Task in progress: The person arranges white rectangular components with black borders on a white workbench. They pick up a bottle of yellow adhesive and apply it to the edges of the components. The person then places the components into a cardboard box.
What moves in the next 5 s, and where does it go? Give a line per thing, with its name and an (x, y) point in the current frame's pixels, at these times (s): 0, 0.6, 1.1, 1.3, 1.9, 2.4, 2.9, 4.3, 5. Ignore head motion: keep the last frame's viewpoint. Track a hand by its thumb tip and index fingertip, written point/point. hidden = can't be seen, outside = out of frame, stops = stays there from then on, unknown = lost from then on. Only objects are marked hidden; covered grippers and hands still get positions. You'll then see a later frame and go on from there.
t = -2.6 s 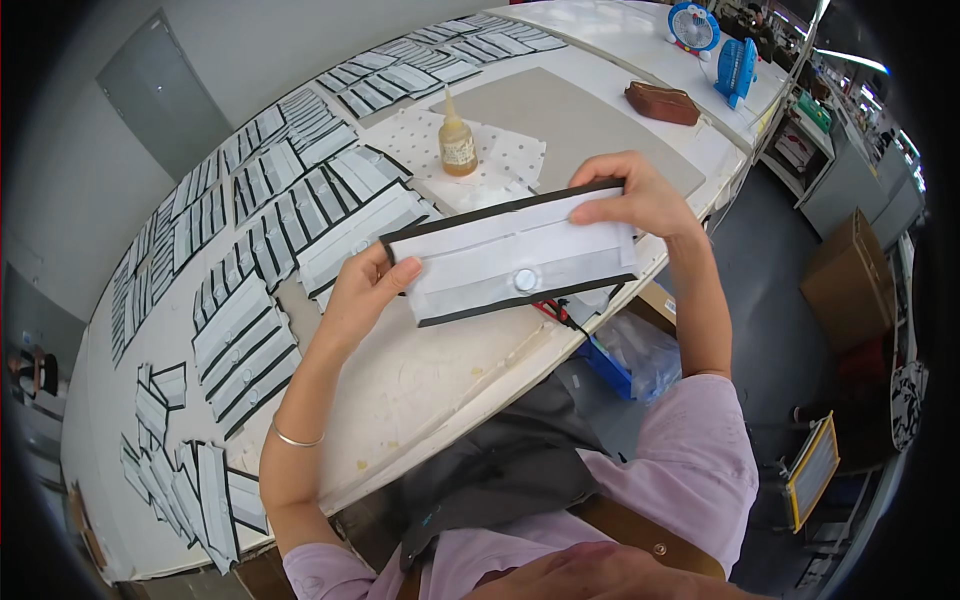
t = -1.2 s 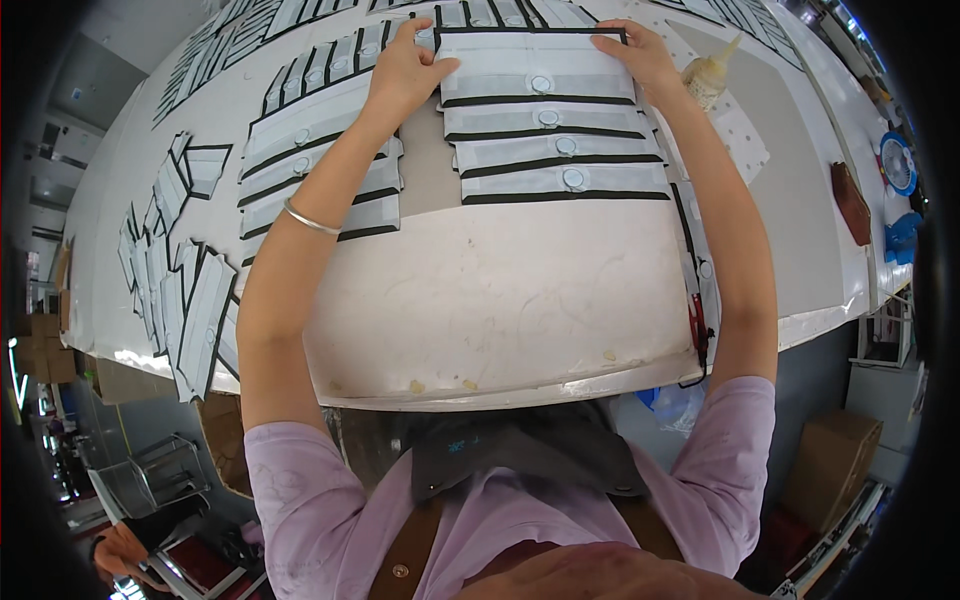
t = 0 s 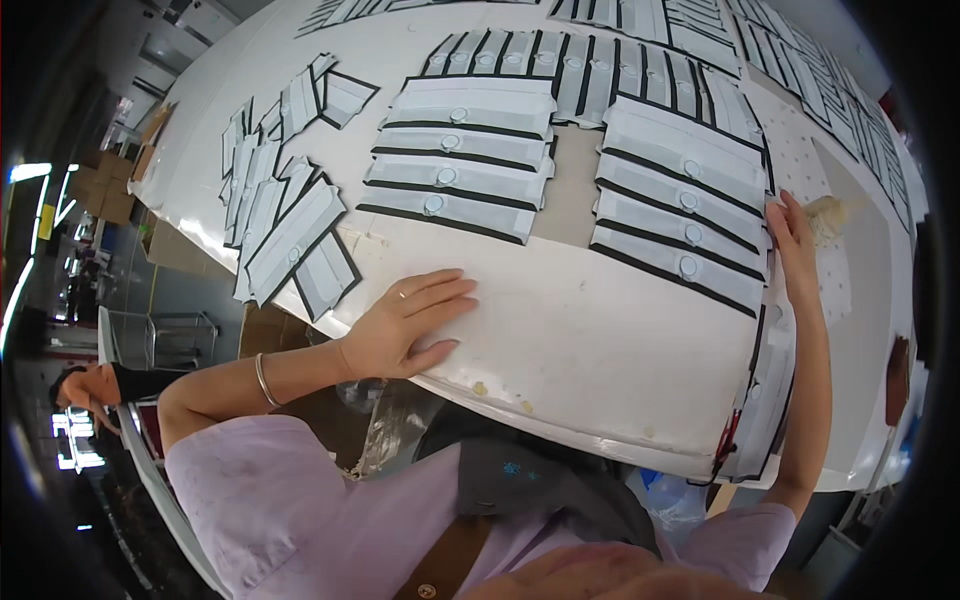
white black-edged panel: (684, 150) (684, 150) (684, 150) (692, 147) (716, 232) outside (203, 543) (123, 259) (212, 127)
cardboard sheet loaded with panels: (574, 138) (574, 138) (576, 129) (579, 126) (509, 304) outside (198, 585) (98, 306) (165, 154)
left hand: (444, 343)/(469, 303) (389, 216)/(376, 172) (421, 82)/(423, 93) (423, 85)/(426, 87) (242, 336)/(240, 313) outside/(213, 579) outside (113, 348)/(114, 347) (163, 223)/(167, 226)
right hand: (767, 208)/(774, 194) (752, 145)/(748, 164) (752, 129)/(756, 144) (757, 129)/(761, 133) (772, 145)/(764, 126) (604, 377)/(595, 283) (185, 444)/(173, 420) (138, 207)/(141, 194) (223, 95)/(229, 82)

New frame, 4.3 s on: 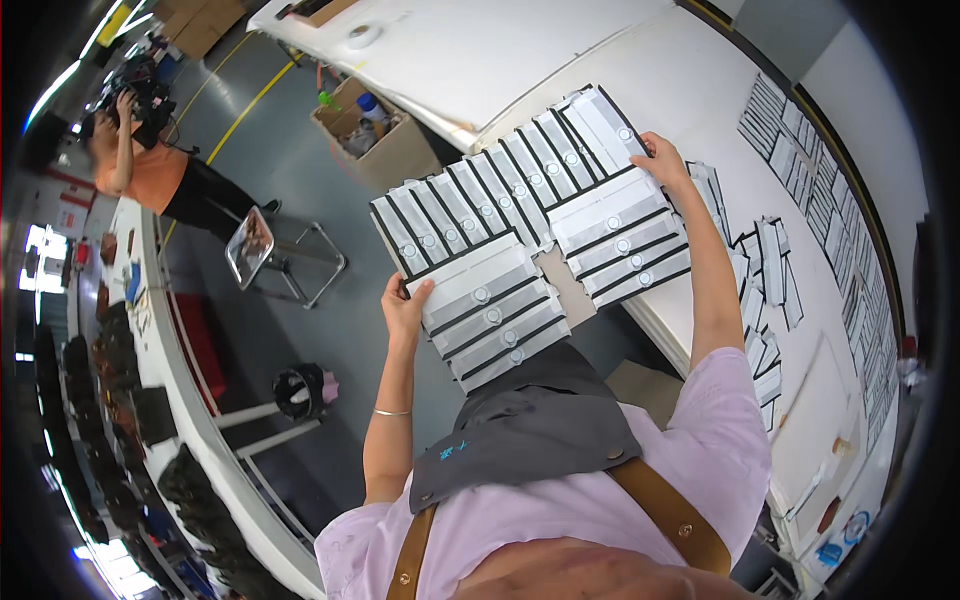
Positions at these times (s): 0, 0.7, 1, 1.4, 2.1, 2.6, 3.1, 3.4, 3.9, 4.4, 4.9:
white black-edged panel: (607, 213) (642, 108) (680, 76) (707, 51) hidden hidden hidden hidden hidden hidden hidden
cardboard sheet loaded with panels: (537, 243) (629, 102) (673, 76) (710, 47) (716, 44) (724, 53) stops
left hand: (429, 282)/(419, 275) (544, 148)/(536, 149) (610, 113)/(602, 115) (655, 76)/(647, 76) (680, 66)/(673, 71) (644, 92)/(646, 100) (553, 224)/(550, 233) (487, 250)/(488, 251) (451, 281)/(461, 277) (475, 308)/(482, 305) (453, 292)/(457, 289)
right hand: (631, 162)/(633, 146) (648, 83)/(653, 74) (699, 66)/(706, 58) (709, 142)/(711, 136) (701, 149)/(702, 146) (671, 138)/(667, 140) (596, 233)/(601, 241) (558, 267)/(569, 271) (566, 304)/(574, 314) (546, 297)/(555, 303) (492, 208)/(503, 212)

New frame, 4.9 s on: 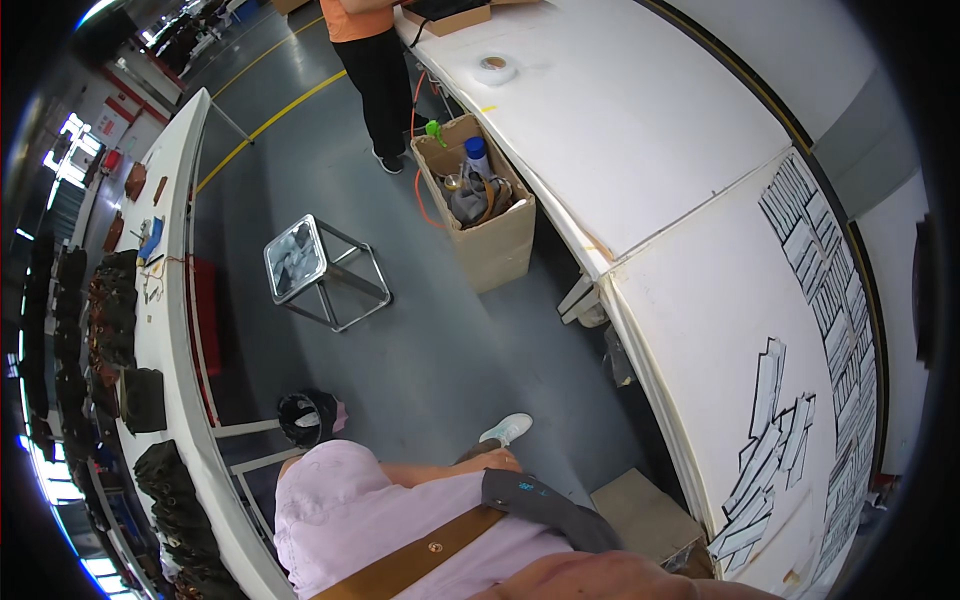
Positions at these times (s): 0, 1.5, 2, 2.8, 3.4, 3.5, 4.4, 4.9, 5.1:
left hand: (512, 466)/(515, 463) (500, 476)/(503, 473) (530, 586)/(531, 581) outside (729, 544)/(738, 540) (731, 545)/(740, 542) (722, 543)/(726, 542) (724, 545)/(734, 540) (726, 545)/(737, 541)
right hand: (559, 368)/(567, 372) (515, 577)/(520, 576) outside outside outside/(564, 599) outside/(561, 596) (661, 596)/(657, 595) (655, 567)/(653, 564) (666, 567)/(666, 563)

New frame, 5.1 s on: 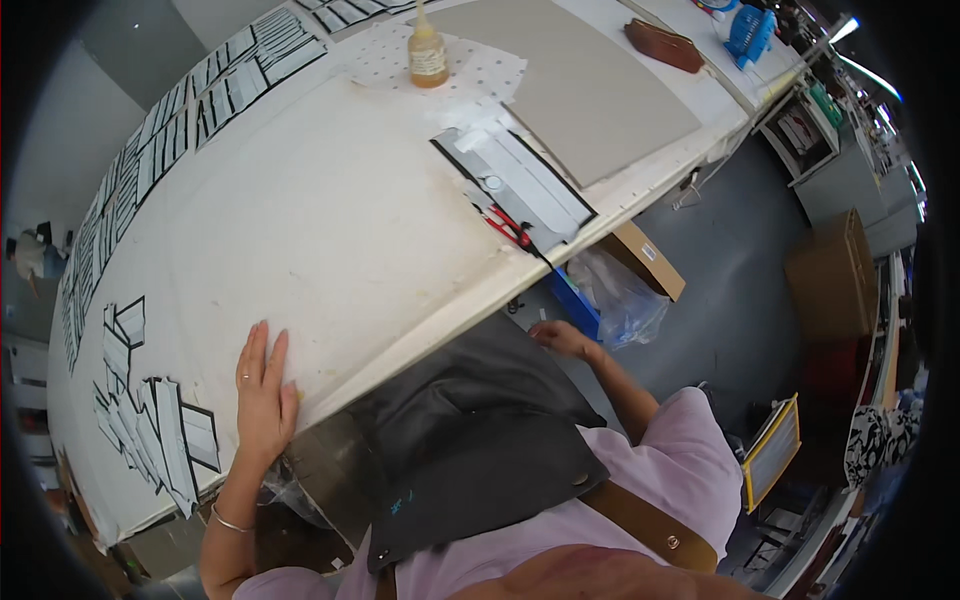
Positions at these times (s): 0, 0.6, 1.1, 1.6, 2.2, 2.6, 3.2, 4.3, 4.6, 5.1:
plain grey cardboard sheet: (578, 87) (565, 84) (567, 91) (571, 82) (637, 34) (509, 79) (321, 198) (299, 242) (294, 239) (283, 242)
left hand: (285, 388)/(282, 340) (319, 314)/(311, 275) (305, 311)/(301, 282) (303, 323)/(300, 290) (316, 332)/(300, 292) (238, 338)/(192, 298) (232, 389)/(179, 348) (244, 324)/(206, 300) (263, 316)/(217, 303) (310, 401)/(270, 372)
right hand: (537, 341)/(531, 335) (652, 117)/(679, 112) (656, 103)/(673, 102) (674, 85)/(684, 78) (740, 22)/(752, 15) unknown

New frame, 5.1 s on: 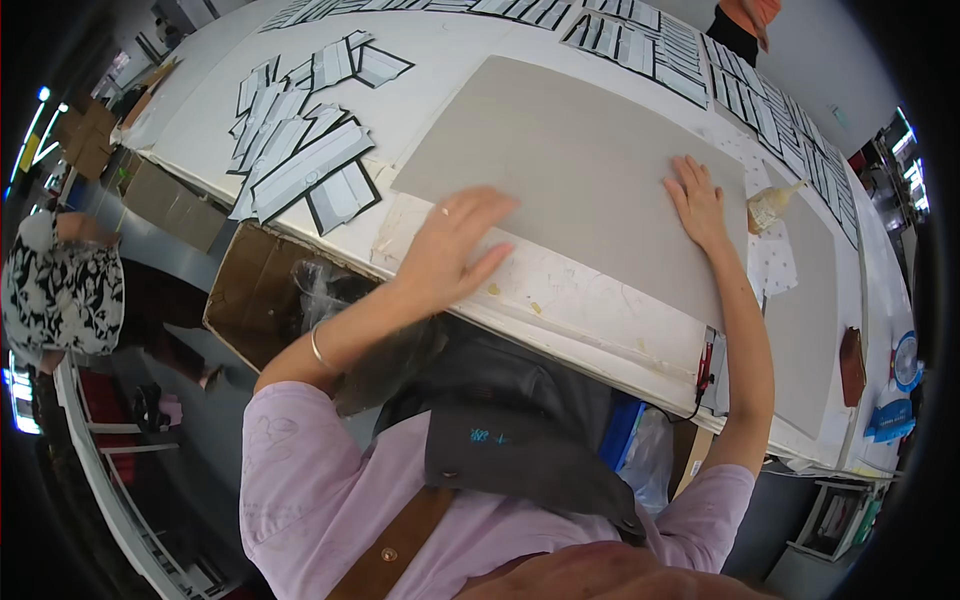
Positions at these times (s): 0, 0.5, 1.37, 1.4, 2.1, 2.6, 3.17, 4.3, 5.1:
white black-edged panel: (310, 169) (310, 169) (310, 169) (310, 169) (299, 165) (247, 125) (401, 36) (470, 129) (501, 137)
white black-edged panel: hidden hidden hidden hidden (299, 106) (233, 67) outside (753, 215) (652, 240)
white black-edged panel: (341, 195) (341, 195) (341, 195) (341, 195) (349, 191) (293, 148) (398, 125) (435, 199) (472, 226)
left hand: (507, 249)/(511, 206) (449, 364)/(450, 372) (282, 230)/(284, 210) (252, 191)/(247, 175) (256, 144)/(258, 139) (242, 134)/(252, 132) (360, 110)/(390, 74) (461, 143)/(457, 156) (497, 182)/(494, 157)
right hand: (669, 184)/(679, 163) (635, 265)/(628, 227) (557, 206)/(535, 149) (521, 190)/(499, 130) (311, 118)/(325, 115) (278, 48)/(292, 30) (529, 1)/(526, 13) (796, 121)/(792, 105) (605, 157)/(611, 154)

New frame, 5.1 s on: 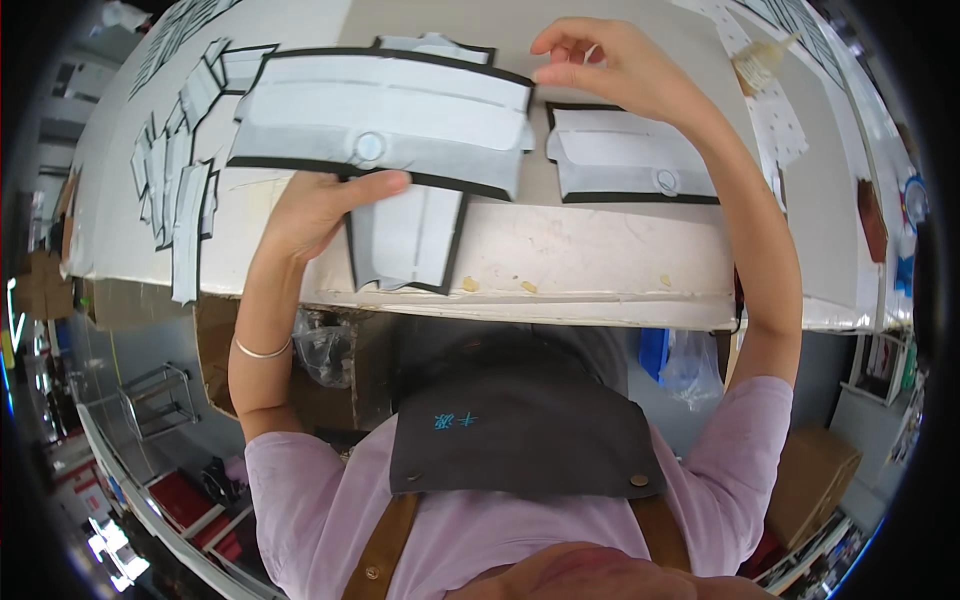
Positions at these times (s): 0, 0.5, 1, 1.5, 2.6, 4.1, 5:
white black-edged panel: (382, 120) (335, 159) (424, 155) stops
white black-edged panel: (408, 228) (332, 257) (164, 251) (335, 70) (756, 45) (635, 96) (654, 101)
left hand: (405, 181)/(394, 137) (283, 236)/(261, 196) (128, 284)/(133, 266) (255, 29)/(271, 3) (572, 215)/(598, 150) (554, 191)/(574, 142) (559, 190)/(585, 143)
right hand: (541, 79)/(549, 68) (474, 97)/(506, 87) (502, 123)/(512, 107) (621, 234)/(631, 173) outside (612, 60)/(604, 54) (709, 166)/(709, 169)

